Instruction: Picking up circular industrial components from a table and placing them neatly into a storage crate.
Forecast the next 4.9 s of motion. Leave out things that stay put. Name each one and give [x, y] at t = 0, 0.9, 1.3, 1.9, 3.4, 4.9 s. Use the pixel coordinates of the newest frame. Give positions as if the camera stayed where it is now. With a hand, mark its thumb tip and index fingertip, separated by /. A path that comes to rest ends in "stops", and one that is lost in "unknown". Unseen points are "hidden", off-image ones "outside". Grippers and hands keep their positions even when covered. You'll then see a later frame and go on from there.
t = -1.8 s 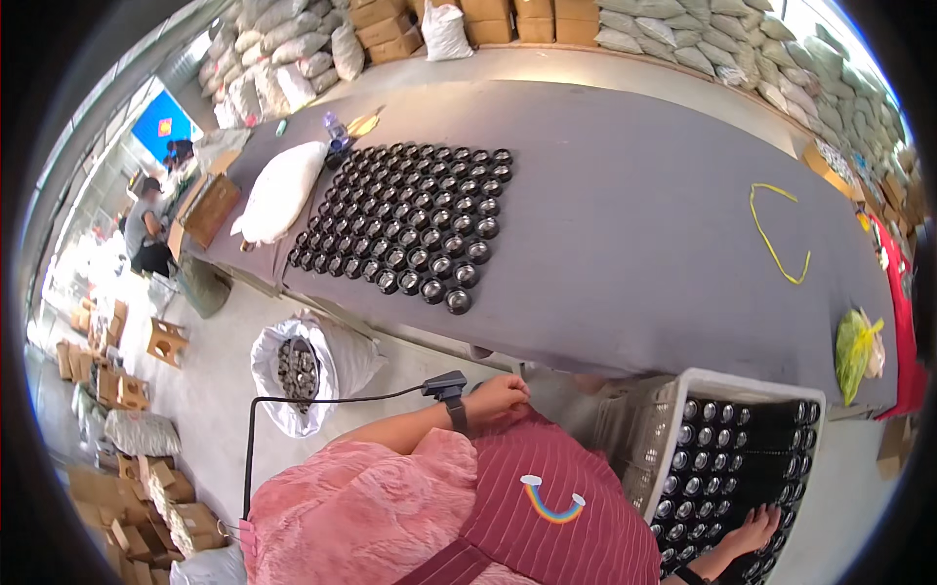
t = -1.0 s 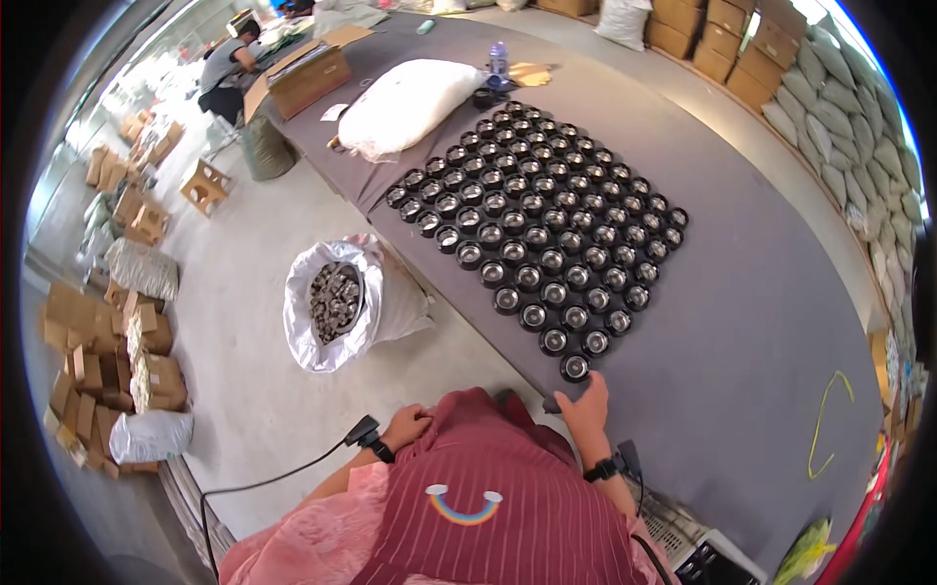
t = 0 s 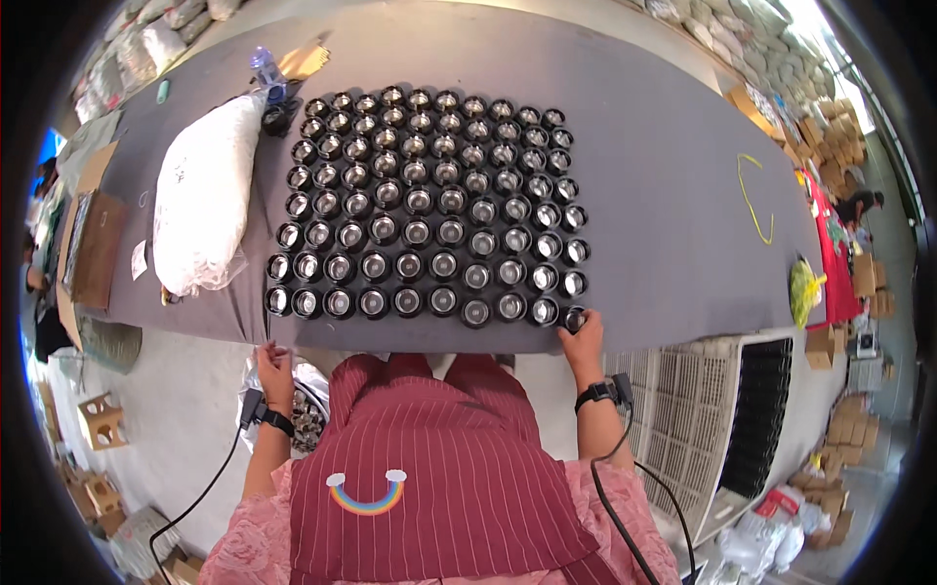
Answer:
stack of black round lids: [574, 319] [506, 305] [513, 306] [510, 306] [453, 302] [422, 291]
stack of black round lids: [278, 301] [274, 304] [277, 306] [306, 307] [359, 304] hidden
left hand: [288, 356]/[278, 342] [278, 318]/[262, 290] [288, 319]/[273, 289] [321, 321]/[300, 285] [373, 327]/[353, 275] [417, 321]/[408, 264]
right hand: [558, 334]/[582, 313] [501, 322]/[523, 283] [508, 321]/[531, 280] [502, 319]/[533, 281] [439, 318]/[475, 285] [411, 318]/[430, 289]

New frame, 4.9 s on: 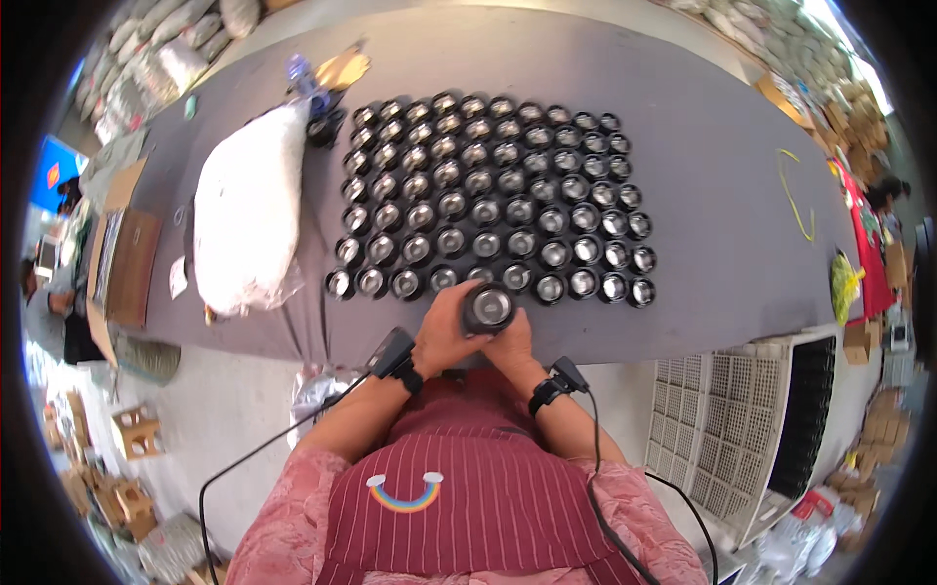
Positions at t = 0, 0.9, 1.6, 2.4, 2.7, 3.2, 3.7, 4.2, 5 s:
stack of black round lids: [489, 309] [696, 338] [804, 363] [787, 345] hidden hidden hidden hidden hidden
stack of black round lids: [641, 292] [641, 292] [641, 292] [641, 292] [641, 292] [641, 292] [634, 292] [599, 284] [566, 281]
left hand: [487, 339]/[475, 283] [698, 375]/[712, 331] [714, 329]/[722, 299] [705, 337]/[710, 303] [723, 338]/[725, 307] [673, 371]/[684, 355] [356, 321]/[345, 296] [346, 311]/[325, 283] [339, 311]/[319, 280]
right hand: [473, 334]/[491, 304] [660, 353]/[693, 337] [789, 358]/[802, 363] [774, 336]/[782, 349] [786, 355]/[793, 360] [712, 319]/[716, 302] [617, 305]/[642, 280] [586, 300]/[609, 266] [559, 299]/[586, 259]

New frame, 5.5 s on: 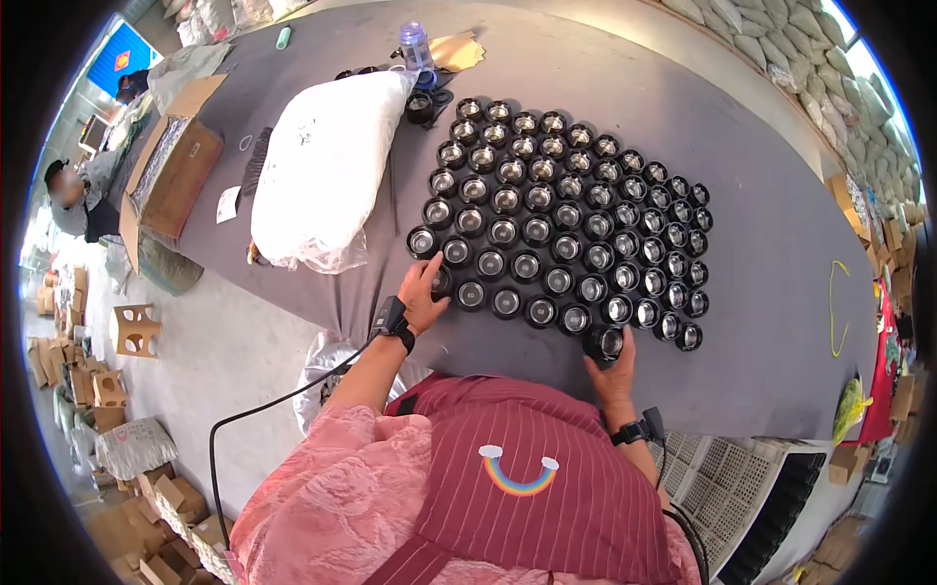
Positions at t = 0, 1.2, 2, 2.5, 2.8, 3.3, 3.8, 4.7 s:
stack of black round lids: [605, 344] [612, 345] [586, 324] [557, 314] [545, 315] [528, 310] [673, 393] [787, 470]
stack of black round lids: [439, 282] [457, 298] [505, 301] [486, 303] [524, 294] hidden hidden hidden
left hand: [447, 299]/[440, 253] [462, 321]/[454, 272] [510, 327]/[494, 273] [495, 325]/[482, 283] [531, 323]/[518, 265] [538, 342]/[542, 300] [667, 430]/[689, 388] [712, 426]/[733, 397]
right hand: [588, 358]/[626, 325] [588, 355]/[634, 331] [565, 340]/[601, 311] [536, 332]/[567, 299] [528, 328]/[558, 297] [524, 332]/[546, 304] [634, 397]/[672, 383] [774, 460]/[782, 467]

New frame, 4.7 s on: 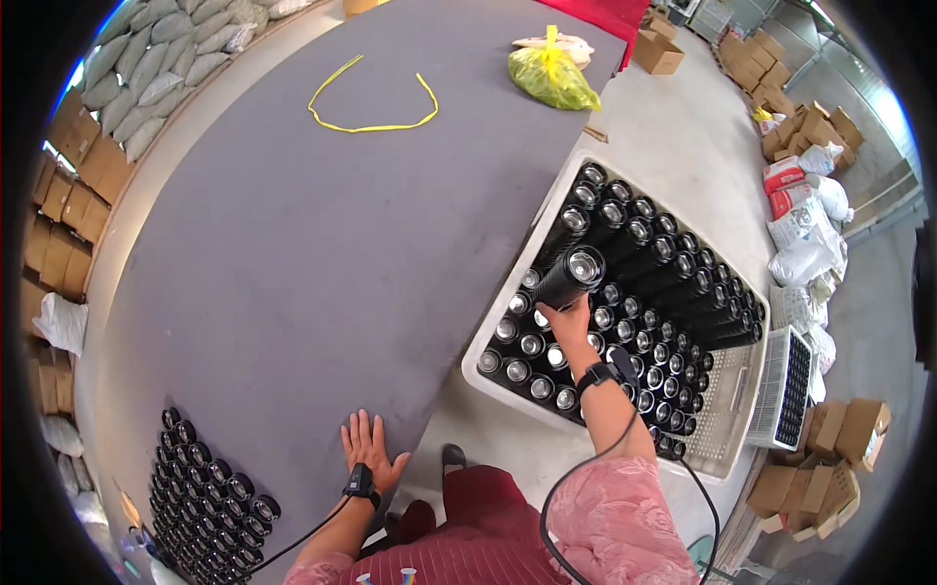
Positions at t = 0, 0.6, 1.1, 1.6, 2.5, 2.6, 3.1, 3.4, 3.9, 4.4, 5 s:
stack of black round lids: [265, 509] [265, 509] [265, 509] [265, 509] [253, 527] [255, 535] [255, 533] [256, 551] [259, 546] [261, 543] [243, 554]
left hand: [404, 458]/[375, 418] [406, 460]/[379, 420] [425, 448]/[397, 410] [316, 579]/[307, 569] outside outside outside outside outside outside/[228, 581] outside
right hand: [540, 304]/[566, 280] [535, 286]/[560, 271] [581, 323]/[586, 304] [300, 506]/[280, 480] [271, 532]/[244, 512] [273, 537]/[244, 519] [271, 535]/[241, 516] [274, 552]/[242, 536] [277, 549]/[246, 531] [279, 547]/[249, 524] [263, 556]/[229, 538]

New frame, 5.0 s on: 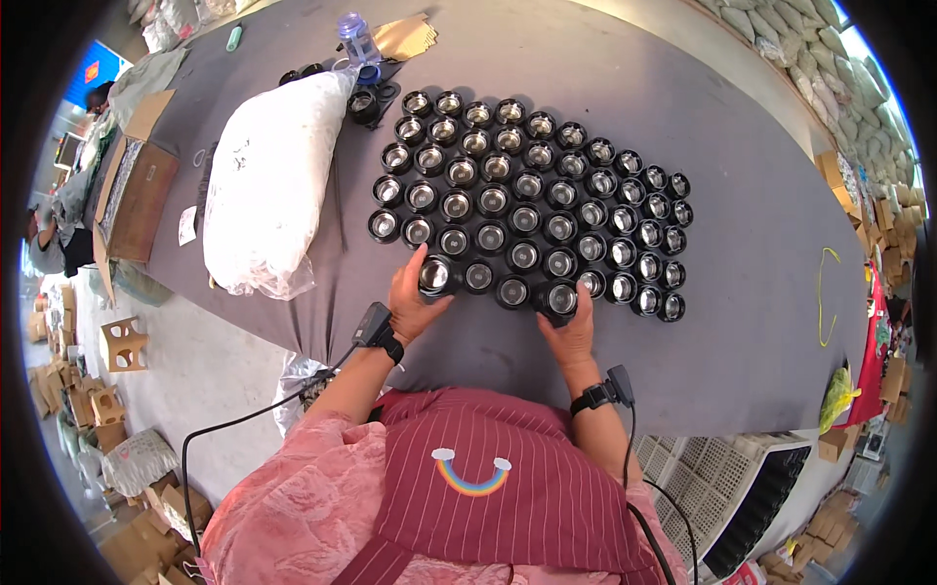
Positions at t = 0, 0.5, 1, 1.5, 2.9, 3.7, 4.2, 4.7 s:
stack of black round lids: [556, 300] [556, 302] [552, 301] [520, 297] [737, 470] [758, 444] hidden hidden
stack of black round lids: [438, 276] [477, 274] [461, 285] [447, 288] hidden hidden hidden hidden
left hand: [449, 299]/[427, 245] [483, 301]/[462, 254] [468, 306]/[454, 272] [462, 313]/[438, 272] [729, 494]/[760, 461] [656, 430]/[670, 409] [664, 434]/[674, 416] [599, 410]/[604, 391]
right hand: [540, 316]/[582, 282] [536, 317]/[578, 284] [526, 315]/[566, 286] [506, 316]/[531, 280] [713, 469]/[741, 465] [743, 436]/[754, 441] [737, 444]/[743, 454] [771, 429]/[779, 423]

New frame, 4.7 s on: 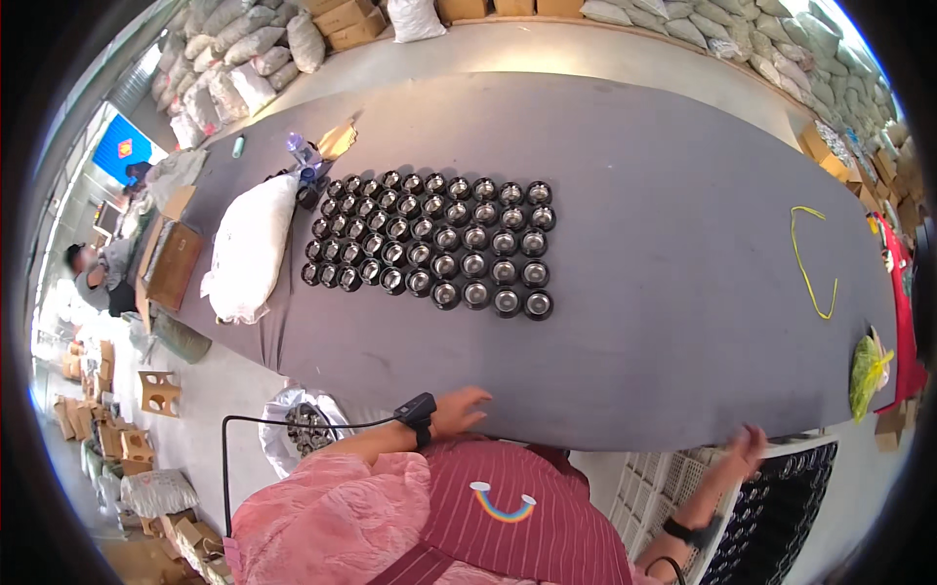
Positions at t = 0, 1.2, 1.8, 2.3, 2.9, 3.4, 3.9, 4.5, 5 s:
stack of black round lids: [537, 304] [491, 294] [480, 295] [446, 294] [454, 297] [431, 282] [426, 281] [434, 299] [388, 289]
stack of black round lids: [310, 273] [313, 273] [329, 272] [336, 274] [356, 266] [374, 267] [382, 272] [392, 296] hidden
left hand: [483, 416]/[490, 398] [319, 291]/[312, 264] [345, 291]/[333, 265] [350, 296]/[338, 265] [371, 289]/[355, 252] [389, 292]/[372, 257] [398, 297]/[384, 262] [405, 318]/[394, 283] [408, 314]/[393, 281]
right hand: [741, 435]/[754, 426] [489, 312]/[509, 282] [483, 314]/[500, 279] [450, 315]/[472, 278] [448, 315]/[486, 287] [428, 302]/[459, 277] [422, 301]/[448, 275] [426, 318]/[452, 294] [382, 306]/[395, 271]

